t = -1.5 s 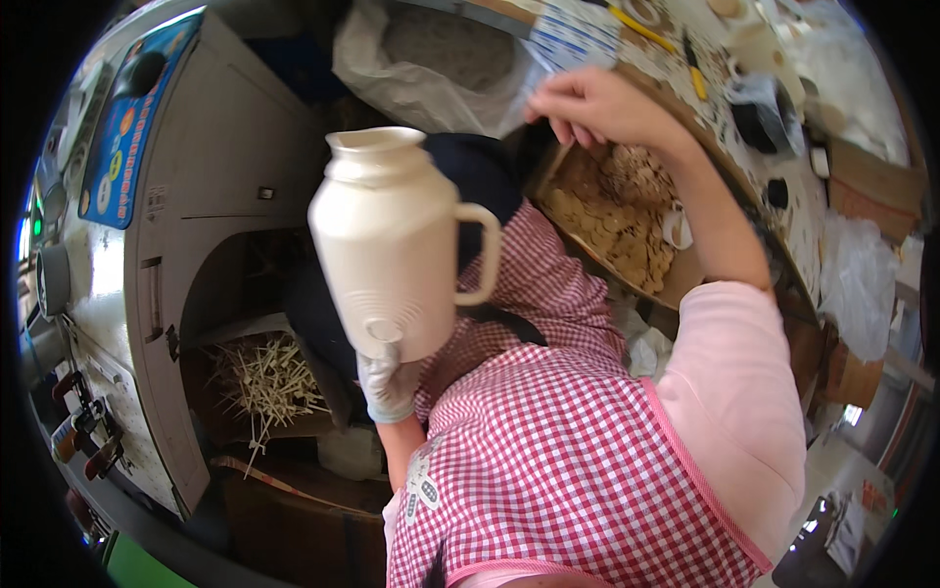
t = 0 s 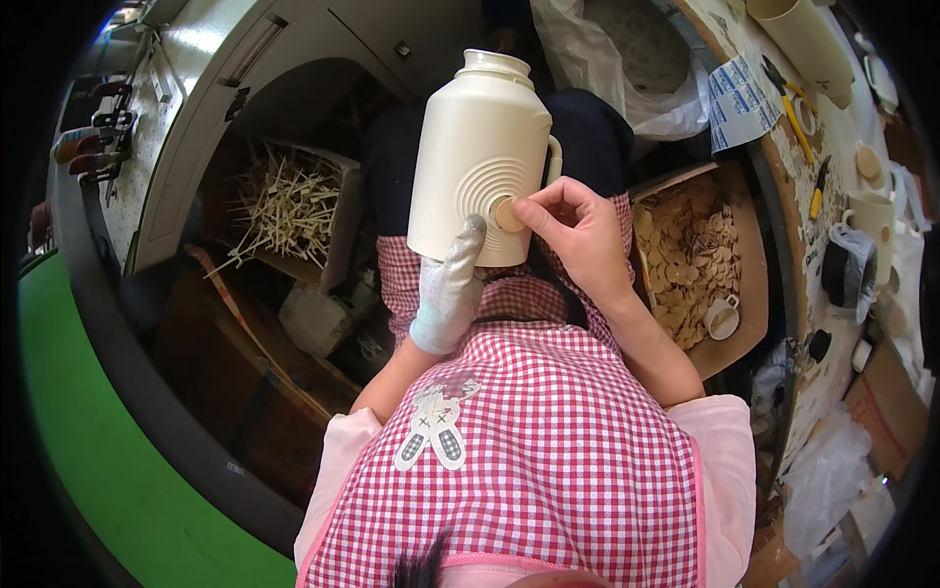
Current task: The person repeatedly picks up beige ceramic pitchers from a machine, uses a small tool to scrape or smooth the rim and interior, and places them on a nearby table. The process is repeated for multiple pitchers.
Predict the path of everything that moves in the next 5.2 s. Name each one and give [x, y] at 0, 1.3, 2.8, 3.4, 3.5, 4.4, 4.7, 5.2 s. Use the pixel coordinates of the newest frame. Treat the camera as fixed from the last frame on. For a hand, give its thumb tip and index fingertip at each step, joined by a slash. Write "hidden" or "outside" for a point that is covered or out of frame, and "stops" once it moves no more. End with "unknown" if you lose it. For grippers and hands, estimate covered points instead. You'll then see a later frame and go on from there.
beige pitcher with handle: [479, 162] [469, 168] [487, 175] [474, 181] [478, 182] [506, 179] [510, 139] [465, 166]
yellow and black utility knife: [820, 188] [820, 188] hidden hidden hidden [626, 196] [627, 140] [621, 119]
round tan disc: [507, 215] [482, 216] [498, 175] [492, 183] [495, 182] [461, 229] [459, 190] [482, 232]
left hand: [470, 222]/[477, 193] [459, 226]/[459, 186] [462, 199]/[496, 186] [454, 203]/[491, 199] [465, 202]/[496, 200] [449, 240]/[447, 199] [465, 180]/[453, 157] [360, 231]/[350, 187]
right hand: [518, 206]/[522, 207] [490, 215]/[534, 196] [604, 194]/[572, 161] [555, 224]/[502, 184] [557, 230]/[496, 183] [653, 84]/[602, 81] [600, 94]/[619, 53] [649, 41]/[602, 47]

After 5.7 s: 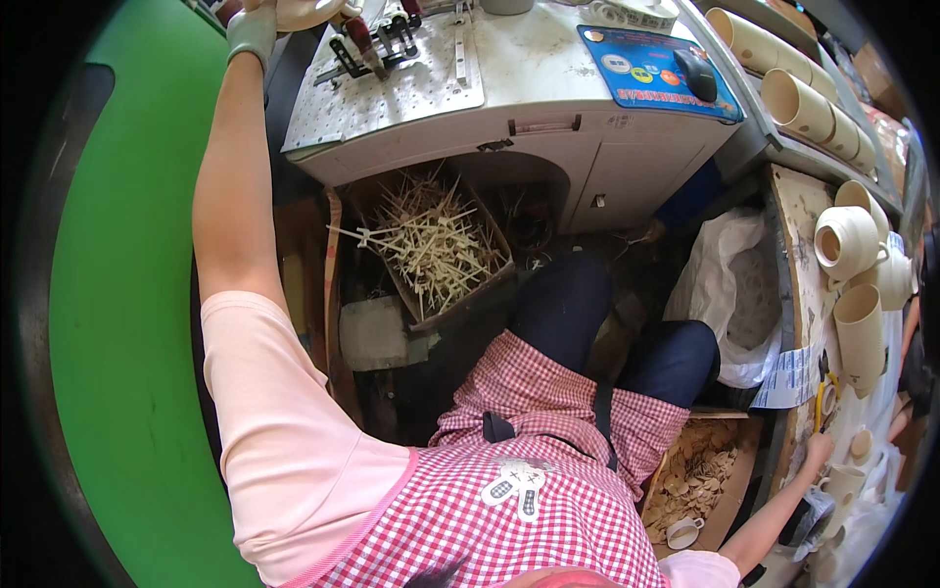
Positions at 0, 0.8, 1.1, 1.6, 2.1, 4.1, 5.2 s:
beige pitcher with handle: [305, 10] [340, 27] [343, 22] [348, 13] [353, 3] stops
beige pitcher with handle: hidden hidden hidden [284, 386] [276, 386] [645, 374] [526, 285]
yellow and black utility knife: [766, 405] [810, 458] [810, 458] [810, 458] [810, 458] [810, 458] [813, 433]
thin beige plastic sprue: hidden hidden hidden hidden hidden [568, 316] [491, 264]
left hand: outside [312, 17]/[314, 13] [317, 154]/[313, 142] [300, 374]/[288, 393] [263, 392]/[261, 380] [586, 355]/[597, 304] [500, 276]/[496, 265]
right hand: [819, 437]/[822, 439] [769, 350]/[775, 328] [706, 343]/[712, 323] [644, 357]/[645, 337] [603, 355]/[600, 345] [694, 393]/[683, 374] [804, 441]/[819, 431]

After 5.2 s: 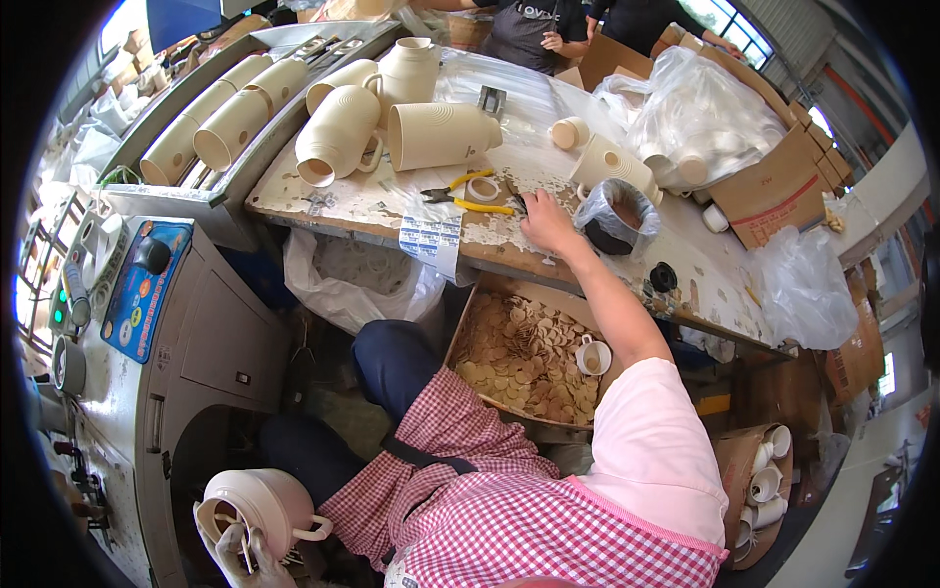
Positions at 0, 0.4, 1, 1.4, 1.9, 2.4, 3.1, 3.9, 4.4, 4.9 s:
beige pitcher with handle: [257, 512] [256, 517] [255, 525] [274, 519] [273, 520] [293, 525] [217, 582] [263, 524] [253, 500] [285, 507]
yellow and black utility knife: [523, 204] [539, 202] [511, 240] [309, 438] [296, 485] [353, 494] [450, 351] [538, 222] stops
thin beige plastic sprue: [235, 532] [237, 559] [236, 578] [312, 545] [328, 536] [363, 534] hidden hidden hidden hidden
left hand: [245, 530]/[237, 528] [249, 534]/[239, 530] [252, 542]/[242, 540] [321, 533]/[291, 530] [329, 528]/[305, 522] [353, 523]/[335, 529] outside [216, 551]/[192, 554] [271, 523]/[201, 514] [357, 500]/[288, 475]
right hand: [528, 217]/[525, 195] [536, 204]/[542, 192] [506, 216]/[498, 218] [344, 428]/[339, 422] [321, 471]/[301, 456] [348, 490]/[393, 495] [482, 223]/[481, 229] [388, 280]/[376, 272] [363, 274]/[359, 276] [350, 501]/[319, 505]

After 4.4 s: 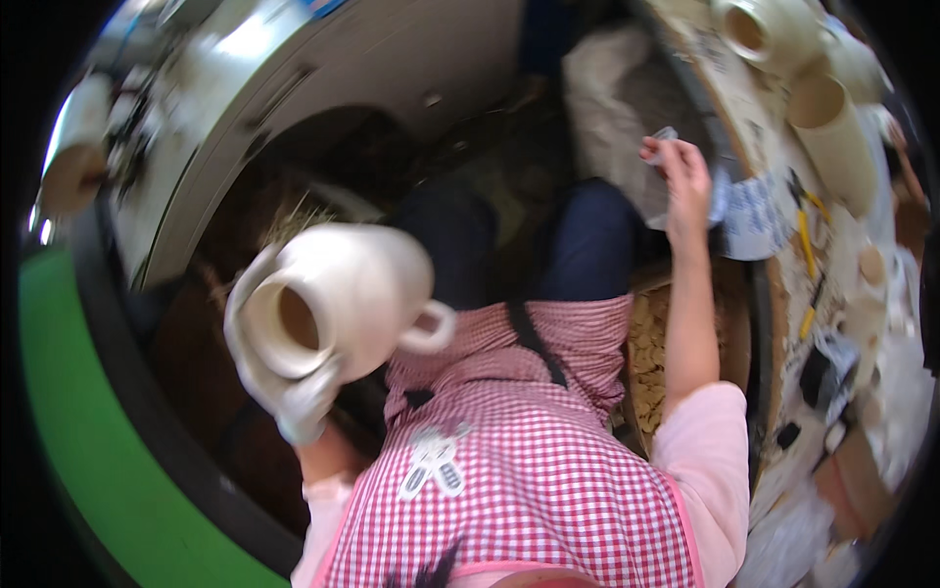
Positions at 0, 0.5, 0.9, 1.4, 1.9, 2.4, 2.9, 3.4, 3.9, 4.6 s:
beige pitcher with handle: [76, 150] [76, 150] [76, 150] [76, 150] [76, 150] [77, 151] hidden hidden outside hidden
beige pitcher with handle: [345, 298] [389, 354] [392, 355] [566, 268] [538, 266] [494, 282] [518, 268] [532, 254] [539, 252] [512, 236]
left hand: [350, 353]/[253, 265] [474, 391]/[440, 349] [475, 396]/[443, 356] [357, 304]/[431, 310] [477, 308]/[504, 258] [464, 312]/[491, 275] [451, 321]/[484, 267] [462, 301]/[498, 263] [469, 302]/[498, 274] [437, 292]/[465, 259]
right hand: [667, 143]/[658, 137] [472, 398]/[435, 383] [480, 386]/[450, 370] [740, 202]/[696, 193] [638, 120]/[630, 96] [86, 143]/[110, 96] unknown

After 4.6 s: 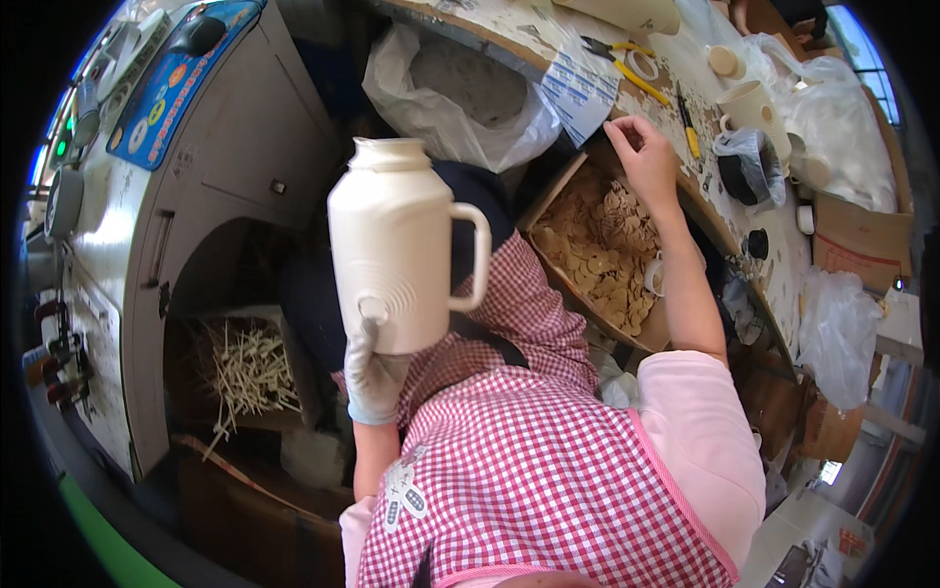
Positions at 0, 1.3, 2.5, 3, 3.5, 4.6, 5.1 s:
beige pitcher with handle: [392, 247] [400, 266] [392, 268] [396, 273] [397, 270] [397, 270] [391, 279]
yellow and black utility knife: [687, 123] [687, 123] [687, 123] [687, 123] [687, 123] [697, 124] [423, 293]
round tan disc: hidden hidden [423, 306] [426, 307] [409, 304] [390, 285] [400, 281]
left hand: [360, 328]/[369, 291] [371, 327]/[383, 301] [402, 322]/[401, 300] [411, 319]/[399, 295] [403, 329]/[399, 301] [378, 302]/[380, 277] [386, 311]/[396, 289]
right hand: [608, 123]/[614, 127] [560, 247]/[564, 232] [425, 304]/[442, 302] [427, 297]/[460, 293] [408, 300]/[446, 256] [679, 98]/[688, 93] [444, 294]/[404, 278]

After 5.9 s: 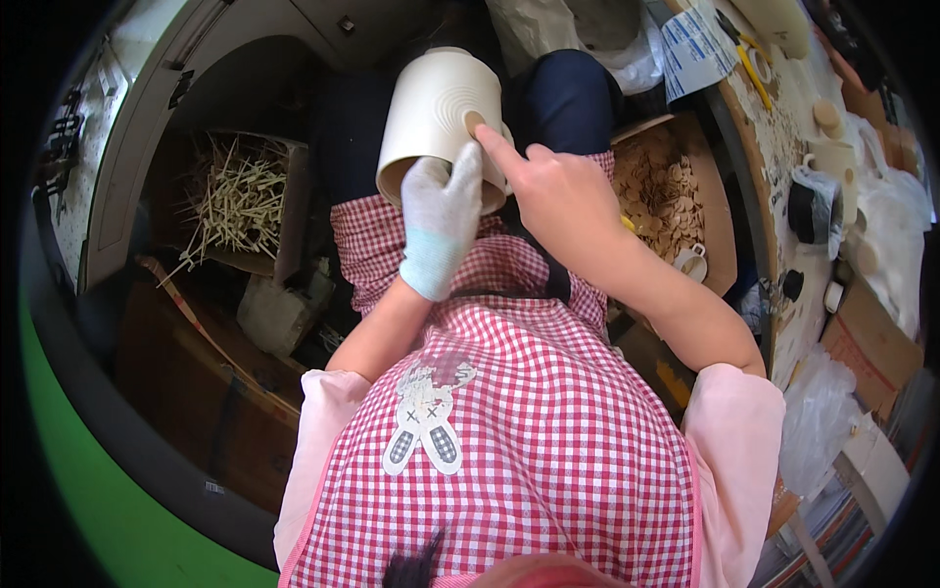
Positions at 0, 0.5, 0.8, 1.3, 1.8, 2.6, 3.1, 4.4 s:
beige pitcher with handle: [444, 129] [494, 124] [500, 104] [185, 72] hidden hidden hidden hidden
beige pitcher with handle: hidden hidden hidden hidden hidden hidden [219, 365] [502, 164]
yellow and black utility knife: [624, 222] [616, 127] [674, 106] [757, 132] [794, 148] stops
round tan disc: [476, 123] [450, 184] [453, 152] [269, 111] hidden hidden hidden hidden
left hand: [472, 143]/[477, 152] [446, 188]/[434, 158] [377, 122]/[400, 105] [222, 178]/[210, 150] unknown
right hand: [526, 174]/[484, 127] [625, 59]/[585, 43] [652, 45]/[631, 32] [777, 118]/[793, 118] [663, 49]/[657, 27] [548, 67]/[538, 56] [524, 116]/[511, 99] [583, 87]/[523, 65]

